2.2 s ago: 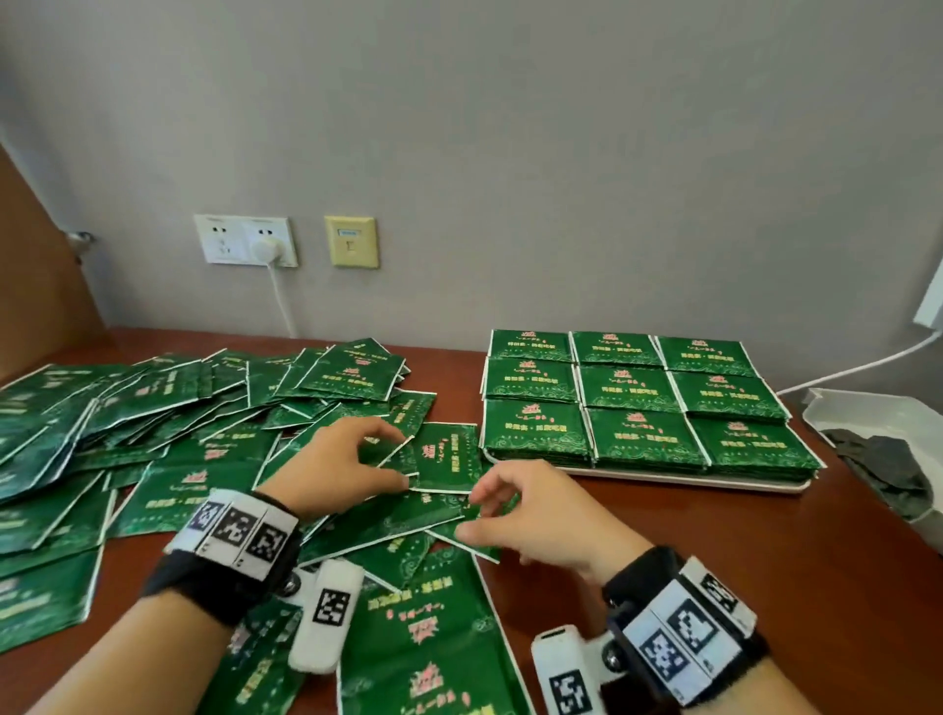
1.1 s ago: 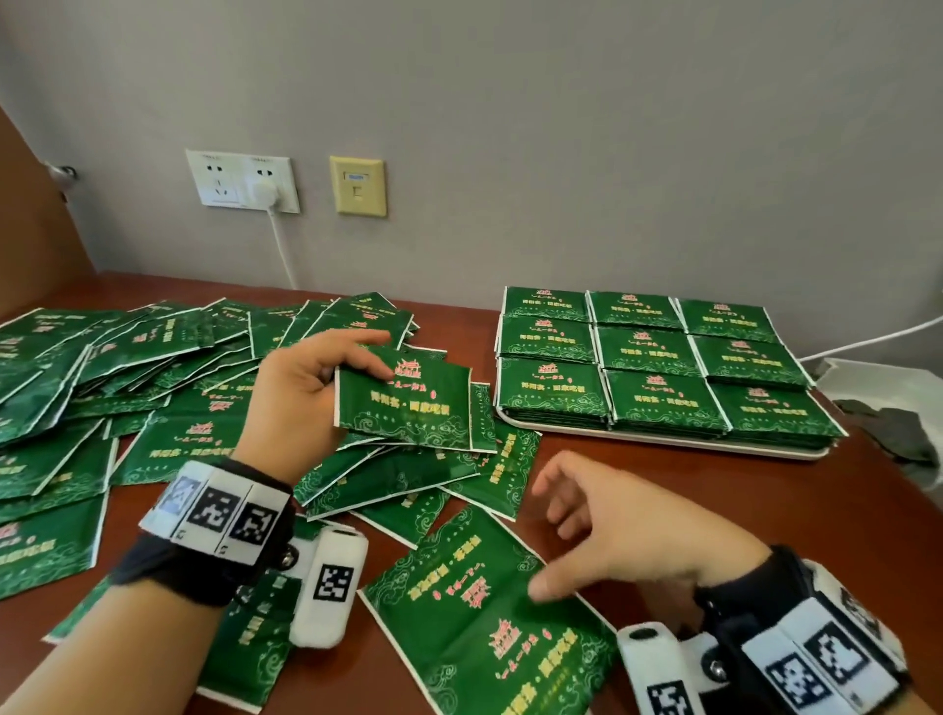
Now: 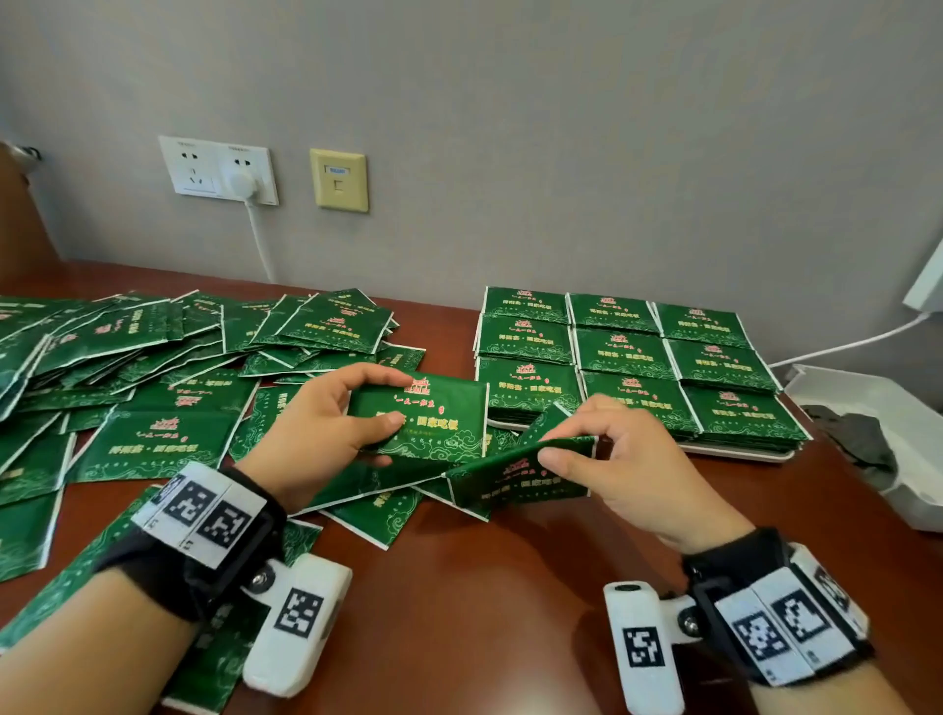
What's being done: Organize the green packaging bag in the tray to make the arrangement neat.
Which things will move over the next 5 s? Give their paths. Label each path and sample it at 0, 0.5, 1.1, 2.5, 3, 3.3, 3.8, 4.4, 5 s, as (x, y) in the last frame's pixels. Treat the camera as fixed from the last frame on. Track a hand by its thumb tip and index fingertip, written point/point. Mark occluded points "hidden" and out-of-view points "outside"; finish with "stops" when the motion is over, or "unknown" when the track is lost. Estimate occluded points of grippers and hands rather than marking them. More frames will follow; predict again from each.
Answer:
green packaging bag: (418, 419) (448, 399) (641, 384) (649, 401) (649, 402) (649, 402) (639, 397) stops
green packaging bag: (523, 472) (595, 417) (768, 416) (741, 413) (742, 414) (743, 413) stops
left hand: (400, 420)/(412, 387) (424, 394)/(439, 353) (632, 376)/(646, 357) (671, 424)/(649, 390) (673, 431)/(645, 392) (671, 428)/(645, 386) (683, 423)/(673, 370) (376, 486)/(368, 451) (245, 585)/(276, 465)
right hand: (537, 452)/(538, 447) (626, 378)/(620, 388) (813, 421)/(831, 396) (734, 446)/(762, 414) (733, 444)/(761, 414) (734, 443)/(760, 413) (751, 418)/(779, 393) (435, 483)/(451, 462) (349, 514)/(378, 423)

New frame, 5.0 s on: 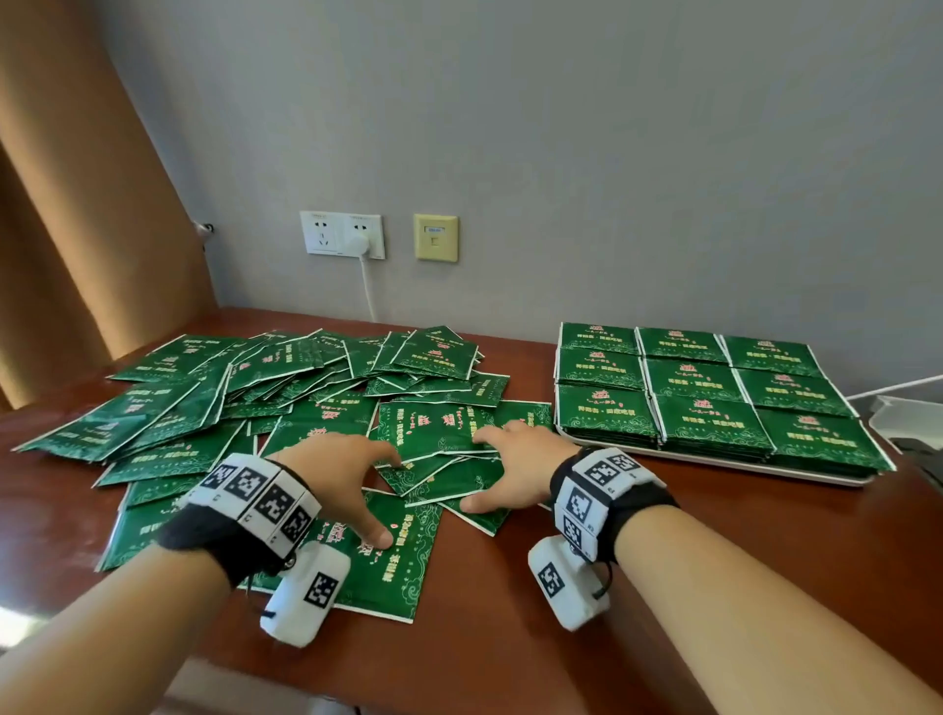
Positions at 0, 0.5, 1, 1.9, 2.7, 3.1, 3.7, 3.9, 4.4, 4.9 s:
green packaging bag: (361, 548) (352, 590) (404, 622) (442, 602) (567, 475) (586, 480) (550, 459) (574, 404) (604, 299) (603, 323)
green packaging bag: (435, 429) (452, 458) (534, 514) (607, 544) (673, 498) (688, 477) (672, 524) (684, 460) (711, 321) (679, 337)
green packaging bag: hidden hidden (469, 499) (559, 543) (559, 543) (559, 543) (559, 543) (559, 543) hidden hidden
green packaging bag: hidden hidden (517, 581) (621, 636) stops
left hand: (391, 550)/(402, 465) (396, 575)/(408, 515) (448, 604)/(465, 534) (435, 599)/(436, 519) (518, 461)/(553, 420) (539, 497)/(563, 444) (526, 438)/(522, 430) (541, 392)/(554, 362) (581, 299)/(592, 292) (590, 320)/(593, 313)
right hand: (462, 505)/(477, 436) (485, 578)/(482, 487) (565, 644)/(550, 555) (609, 599)/(601, 481) (715, 436)/(697, 428) (741, 445)/(712, 421) (689, 489)/(691, 487) (712, 449)/(698, 422) (729, 328)/(732, 309) (701, 331)/(701, 322)

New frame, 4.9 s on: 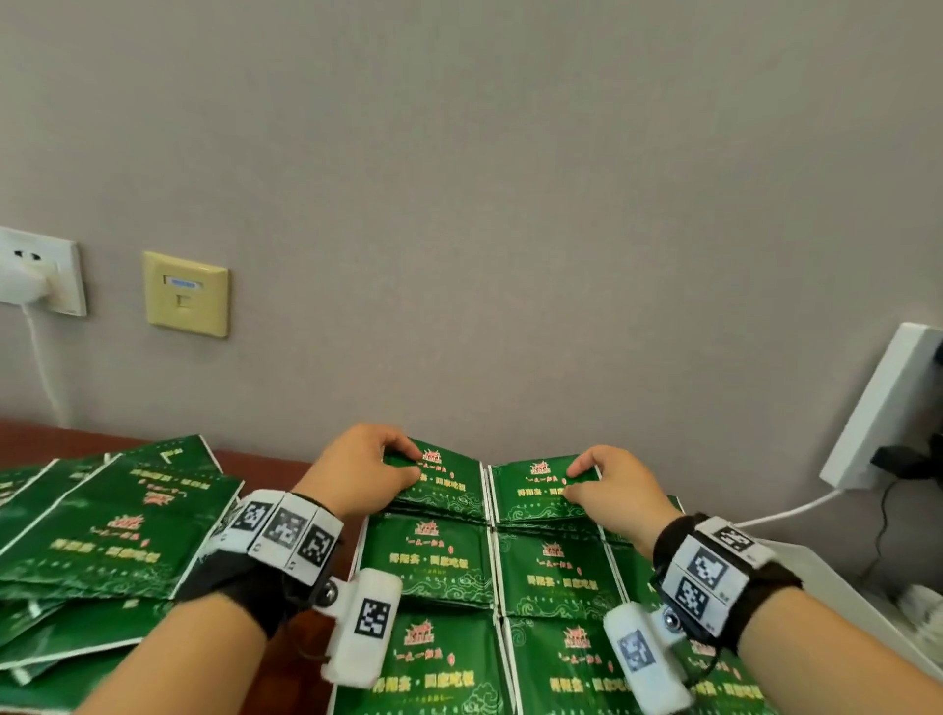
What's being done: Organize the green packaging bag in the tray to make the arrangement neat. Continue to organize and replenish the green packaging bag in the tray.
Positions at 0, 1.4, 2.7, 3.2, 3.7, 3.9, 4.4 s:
left hand: (422, 466)/(427, 455) (442, 527)/(427, 478) (450, 527)/(433, 485) (476, 529)/(456, 479) outside outside outside
right hand: (570, 486)/(570, 474) (563, 451)/(538, 461) (528, 535)/(513, 490) (549, 559)/(544, 526) outside outside outside

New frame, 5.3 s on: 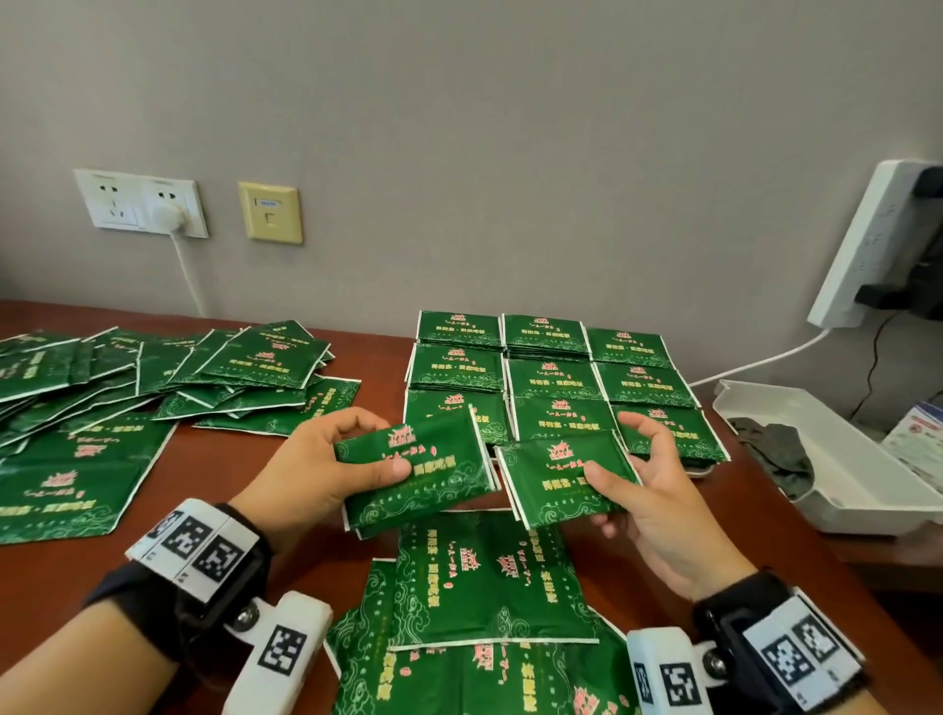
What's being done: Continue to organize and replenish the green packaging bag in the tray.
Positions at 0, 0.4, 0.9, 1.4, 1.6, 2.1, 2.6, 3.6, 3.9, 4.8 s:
green packaging bag: (417, 469) (462, 361) (459, 349) (459, 363) (462, 366) (466, 367) (467, 366) (460, 371) stops
green packaging bag: (567, 478) (576, 452) (587, 366) (553, 377) stops
green packaging bag: (457, 678) (457, 678) (457, 678) (457, 678) (457, 678) (457, 678) (457, 678) (457, 678) (450, 701) (419, 568)
green packaging bag: (489, 578) (489, 578) (489, 578) (489, 578) (489, 578) (489, 578) (489, 578) (489, 578) (482, 584) (553, 497)
left hand: (417, 484)/(395, 451) (455, 341)/(427, 329) (442, 332)/(450, 325) (443, 351)/(440, 346) (454, 359)/(441, 347) (477, 379)/(445, 338) (472, 383)/(448, 348) (479, 550)/(454, 517) (414, 646)/(414, 537) (394, 520)/(444, 462)
right hand: (587, 469)/(613, 415) (605, 450)/(600, 444) (605, 364)/(606, 341) (561, 377)/(575, 359) (553, 383)/(578, 362) (548, 387)/(575, 367) (538, 391)/(564, 374) (491, 516)/(500, 498) (496, 587)/(476, 495) (606, 398)/(576, 378)

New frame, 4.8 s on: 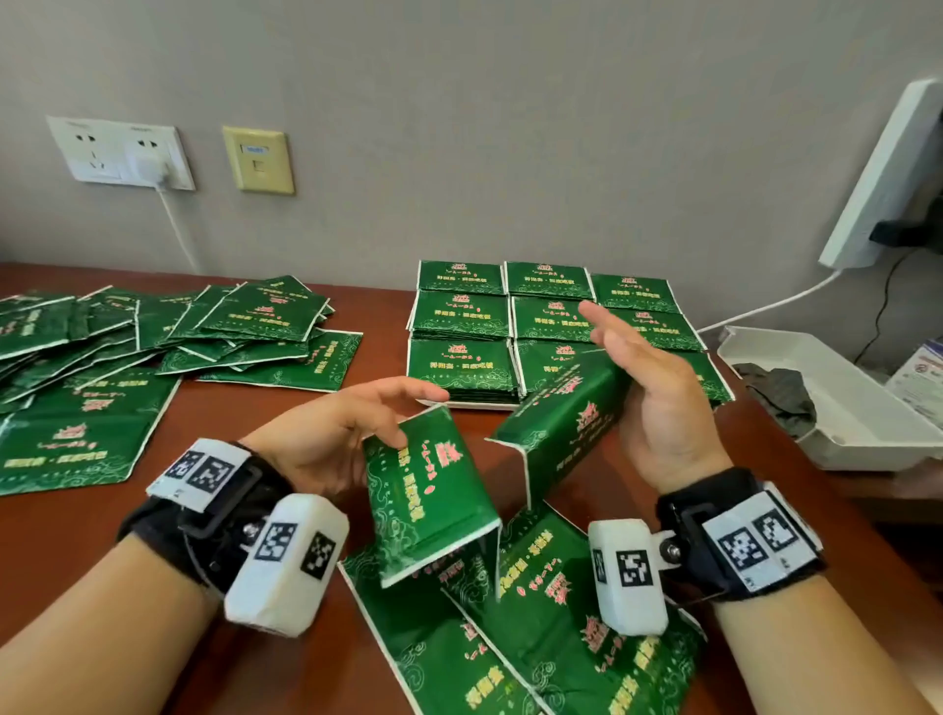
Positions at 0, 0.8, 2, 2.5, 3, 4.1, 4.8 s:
green packaging bag: (430, 498) (443, 443) (611, 237) (635, 283) (647, 292) (640, 292) (634, 289)
green packaging bag: (563, 420) (538, 382) (660, 349) (652, 379) (658, 380) (664, 373) (676, 372)
left hand: (403, 458)/(450, 404) (427, 399)/(431, 404) (593, 234)/(602, 213) (617, 278)/(628, 269) (648, 317)/(644, 284) (635, 311)/(646, 286) (655, 289)/(662, 266)
right hand: (614, 334)/(582, 316) (563, 367)/(577, 349) (700, 331)/(712, 317) (684, 358)/(721, 346) (680, 374)/(714, 356) (680, 408)/(718, 370) (693, 366)/(721, 335)

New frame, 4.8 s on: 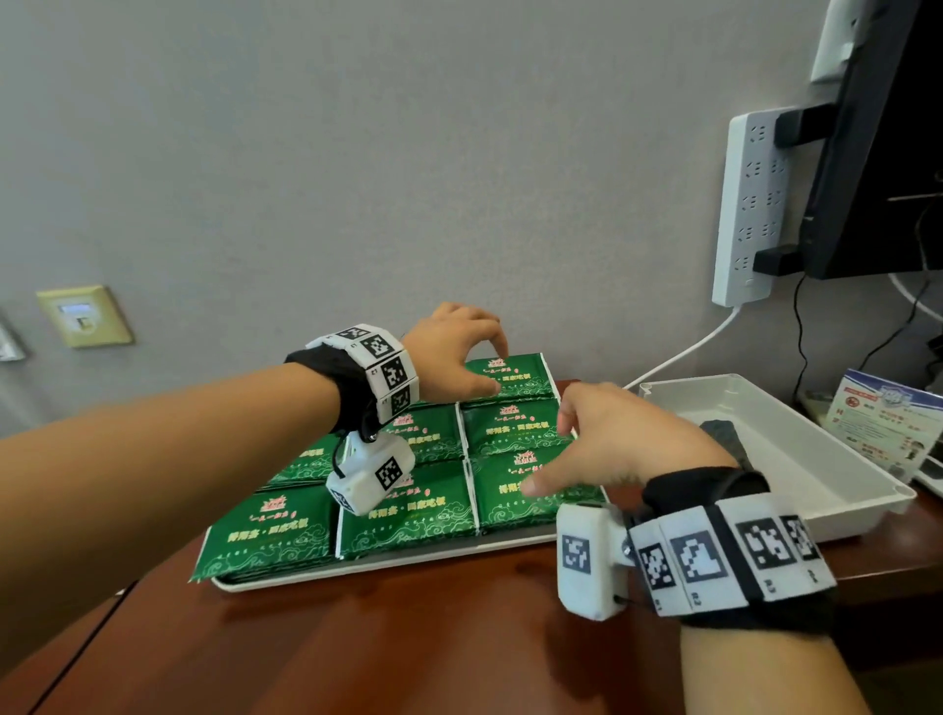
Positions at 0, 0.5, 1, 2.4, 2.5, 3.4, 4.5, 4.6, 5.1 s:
green packaging bag: outside outside outside (72, 701) (50, 682) outside (403, 414) (410, 422) (415, 437)
green packaging bag: outside outside outside (275, 682) (276, 694) outside (512, 395) (513, 402) (509, 422)
left hand: (497, 386)/(505, 356) outside outside outside/(78, 637) (14, 697)/(79, 592) outside/(267, 669) (367, 397)/(366, 347) (369, 409)/(380, 379) (402, 430)/(370, 388)
right hand: (518, 493)/(560, 438) outside outside (311, 626)/(325, 624) (309, 640)/(326, 641) outside (553, 383)/(543, 392) (552, 389)/(541, 396) (539, 409)/(570, 407)

